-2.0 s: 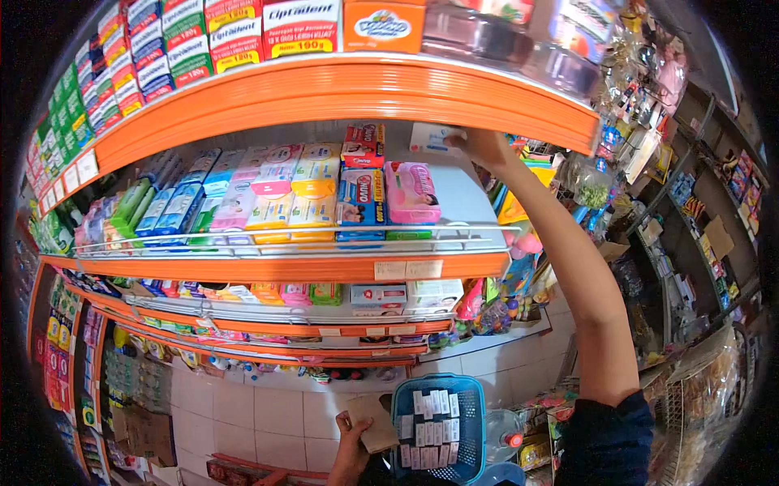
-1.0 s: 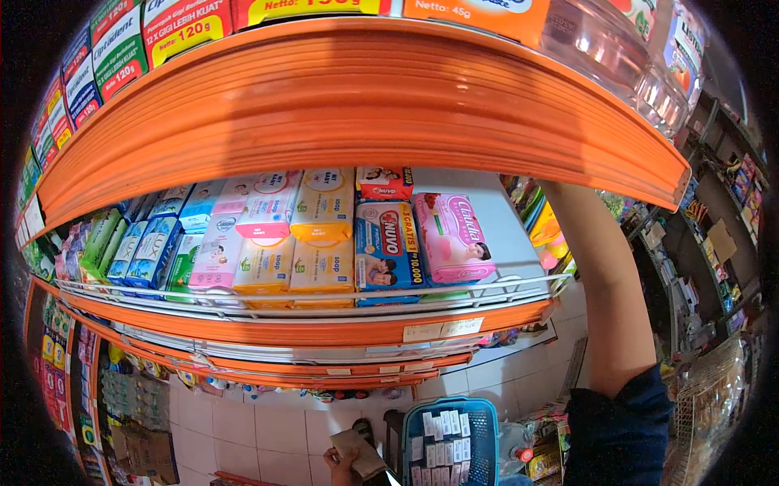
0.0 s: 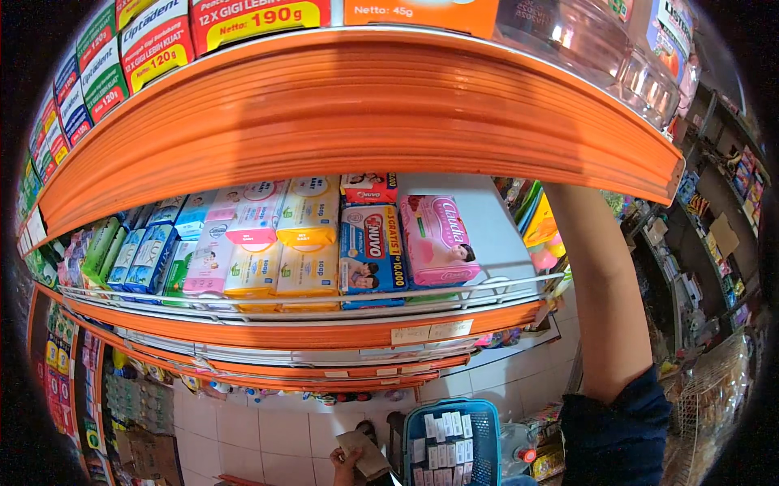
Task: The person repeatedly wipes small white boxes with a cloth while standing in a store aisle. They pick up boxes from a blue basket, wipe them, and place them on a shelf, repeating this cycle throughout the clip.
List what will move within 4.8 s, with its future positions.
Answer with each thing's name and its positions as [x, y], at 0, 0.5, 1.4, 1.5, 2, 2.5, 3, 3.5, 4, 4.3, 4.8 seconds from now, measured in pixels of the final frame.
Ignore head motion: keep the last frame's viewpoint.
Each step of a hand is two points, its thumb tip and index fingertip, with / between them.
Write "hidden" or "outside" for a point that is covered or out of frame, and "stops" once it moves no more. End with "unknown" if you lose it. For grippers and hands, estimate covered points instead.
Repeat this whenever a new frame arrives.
beige wiping cloth: [364, 454] [372, 451] [364, 458] [367, 466] outside outside outside outside outside outside outside
small white Johnson's soap box: hidden hidden hidden hidden [416, 446] [418, 444] [417, 453] [436, 472] outside outside outside
left hand: [359, 447]/[345, 441] [368, 449]/[350, 441] [359, 456]/[337, 446] [360, 463]/[330, 448] outside outside outside outside outside outside outside

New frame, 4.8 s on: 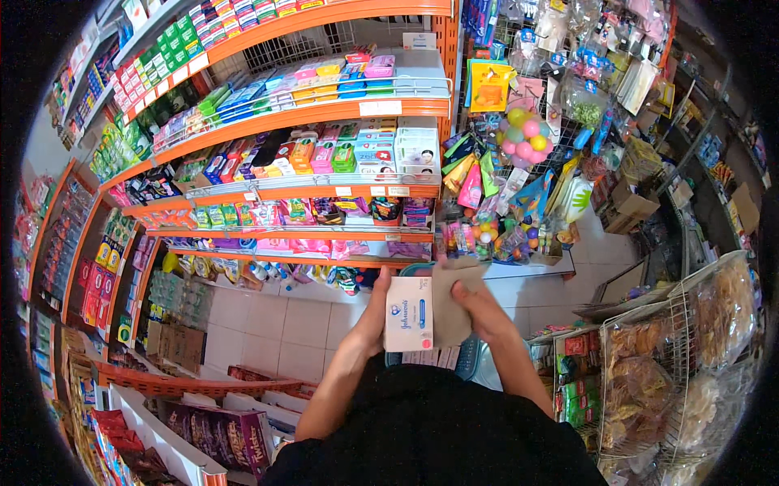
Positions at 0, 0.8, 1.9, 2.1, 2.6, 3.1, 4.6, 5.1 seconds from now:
beige wiping cloth: [453, 304] [448, 238] [423, 306] [455, 261] [409, 307] [432, 305] [411, 296] [384, 289]
small white Johnson's soap box: [409, 313] [405, 311] [398, 300] [413, 322] [396, 296] [363, 286] [400, 337] [424, 228]
left hand: [382, 263]/[425, 275] [384, 264]/[423, 280] [389, 278]/[413, 280] [407, 301]/[421, 295] [377, 277]/[405, 273] [348, 272]/[377, 260] [387, 316]/[409, 318] [362, 280]/[399, 284]
right hand: [460, 278]/[442, 265] [429, 248]/[452, 231] [403, 313]/[419, 280] [433, 252]/[440, 231] [407, 323]/[417, 280] [415, 312]/[440, 289] [427, 290]/[425, 275] [442, 244]/[457, 198]

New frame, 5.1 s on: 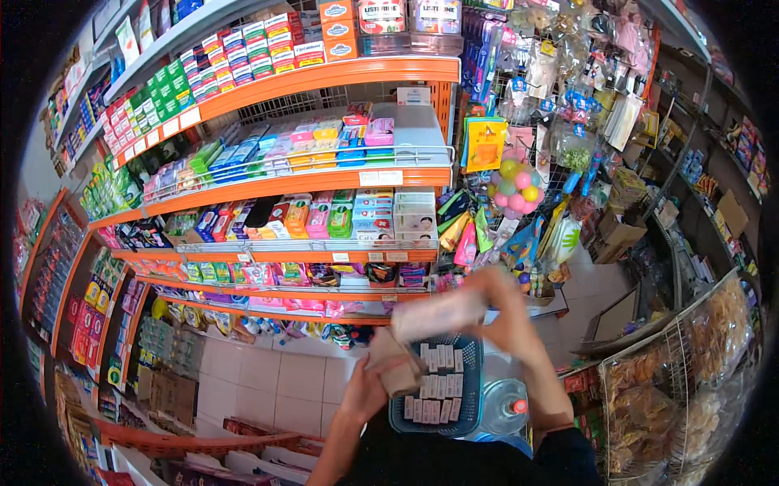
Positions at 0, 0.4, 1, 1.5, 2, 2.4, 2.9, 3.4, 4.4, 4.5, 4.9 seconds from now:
beige wiping cloth: [393, 362] [360, 345] [356, 333] [362, 342] [360, 348] [356, 343] [356, 339] [356, 341] [362, 374] [360, 379] [344, 416]
small white Johnson's soap box: [438, 315] [437, 118] [415, 110] hidden hidden hidden hidden hidden hidden hidden hidden
left hand: [371, 354]/[408, 356] [345, 340]/[366, 339] [347, 329]/[361, 333] [357, 339]/[367, 340] [351, 346]/[363, 346] [351, 338]/[364, 337] [353, 336]/[366, 334] [352, 338]/[364, 338] [355, 372]/[361, 366] [353, 378]/[360, 372] [343, 413]/[348, 407]
right hand: [454, 325]/[468, 281] [447, 127]/[463, 114] [429, 110]/[437, 98] [431, 104]/[437, 95] [432, 95]/[434, 91] [436, 87]/[437, 85] [433, 89]/[435, 87] [435, 91]/[435, 88] [490, 284]/[486, 282] [485, 309]/[481, 307] [424, 398]/[432, 390]

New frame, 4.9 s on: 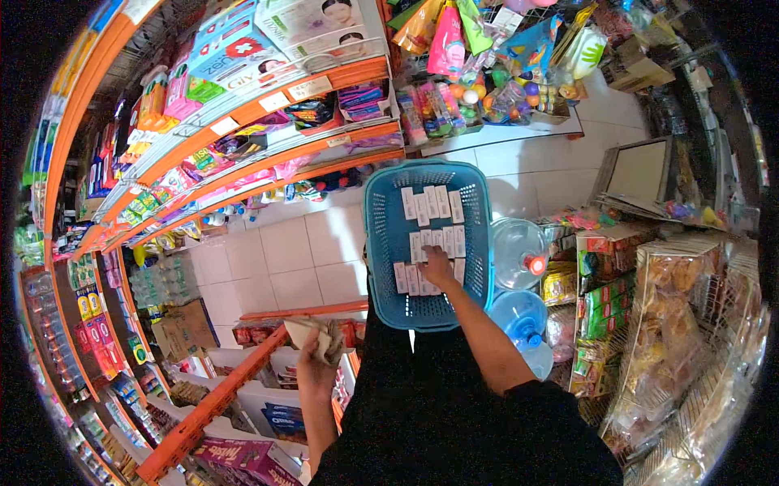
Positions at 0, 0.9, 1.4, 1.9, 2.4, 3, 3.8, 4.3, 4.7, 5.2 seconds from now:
beige wiping cloth: [316, 339] [349, 292] [383, 319] [378, 405] [413, 439] [381, 435] [362, 439] [340, 367] [339, 401] [328, 450]
small white Johnson's soap box: [416, 247] [372, 329] [420, 361] [382, 357] [332, 322] [349, 348] [348, 356] [356, 367] [341, 375] [290, 345]
left hand: [313, 338]/[319, 323] [356, 333]/[371, 314] [423, 399]/[419, 362] [330, 363]/[358, 302] [291, 349]/[332, 310] [293, 383]/[346, 329] [309, 364]/[343, 337] [302, 372]/[325, 328] [286, 387]/[332, 360] [246, 360]/[280, 336]
right hand: [418, 261]/[426, 247] [392, 325]/[394, 306] [404, 335]/[393, 274] [356, 402]/[371, 369] [367, 449]/[386, 422] [348, 434]/[367, 388] [335, 431]/[354, 423] [299, 370]/[331, 327] [298, 397]/[334, 385] [321, 439]/[322, 447]

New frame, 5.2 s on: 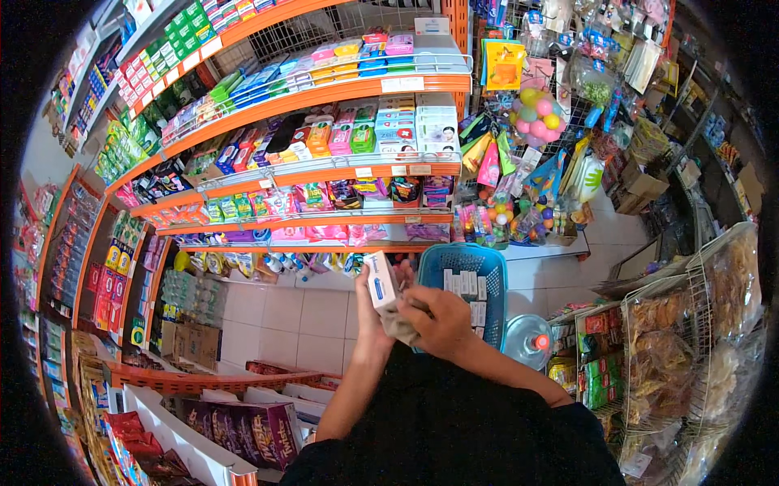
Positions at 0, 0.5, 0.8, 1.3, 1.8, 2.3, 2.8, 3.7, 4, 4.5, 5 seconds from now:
beige wiping cloth: [402, 323] [450, 231] [448, 269] [397, 241] [371, 263] [384, 261] [385, 266] [371, 266] [375, 269] [383, 294] [364, 336]
small white Johnson's soap box: [382, 282] [406, 309] [409, 307] [409, 274] [444, 28] [437, 33] stops
left hand: [362, 266]/[391, 259] [380, 285]/[417, 279] [394, 288]/[416, 285] [376, 271]/[400, 259] [360, 267]/[370, 262] [373, 260]/[383, 262] [376, 263]/[385, 267] [363, 264]/[370, 266] [368, 268]/[370, 266] [378, 290]/[369, 283] [360, 330]/[355, 330]
right hand: [394, 323]/[409, 299] [432, 227]/[459, 210] [443, 244]/[458, 231] [425, 285]/[434, 264] [457, 37]/[466, 24] [449, 37]/[456, 25] [449, 34]/[453, 23] [450, 32]/[452, 21] [476, 36]/[475, 33] [476, 282]/[475, 282] [451, 319]/[460, 309]

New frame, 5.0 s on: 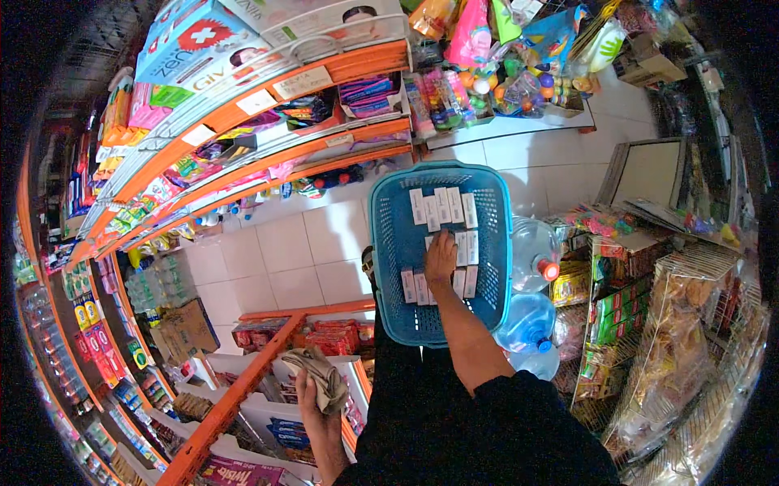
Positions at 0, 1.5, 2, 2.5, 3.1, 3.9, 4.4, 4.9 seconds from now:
beige wiping cloth: [318, 377] [327, 382] [414, 436] outside outside outside outside outside
small white Johnson's soap box: [432, 248] [361, 456] outside [300, 480] outside [350, 473] outside [320, 470]
left hand: [309, 380]/[305, 365] [370, 421]/[363, 388] [275, 453]/[311, 402] [263, 442]/[308, 388] [288, 443]/[307, 402] [315, 418]/[349, 398] [313, 442]/[359, 399] [285, 433]/[326, 392]
right hand: [429, 248]/[440, 234] [341, 410]/[328, 344] [420, 447]/[402, 393] outside outside outside [319, 483]/[344, 485] outside

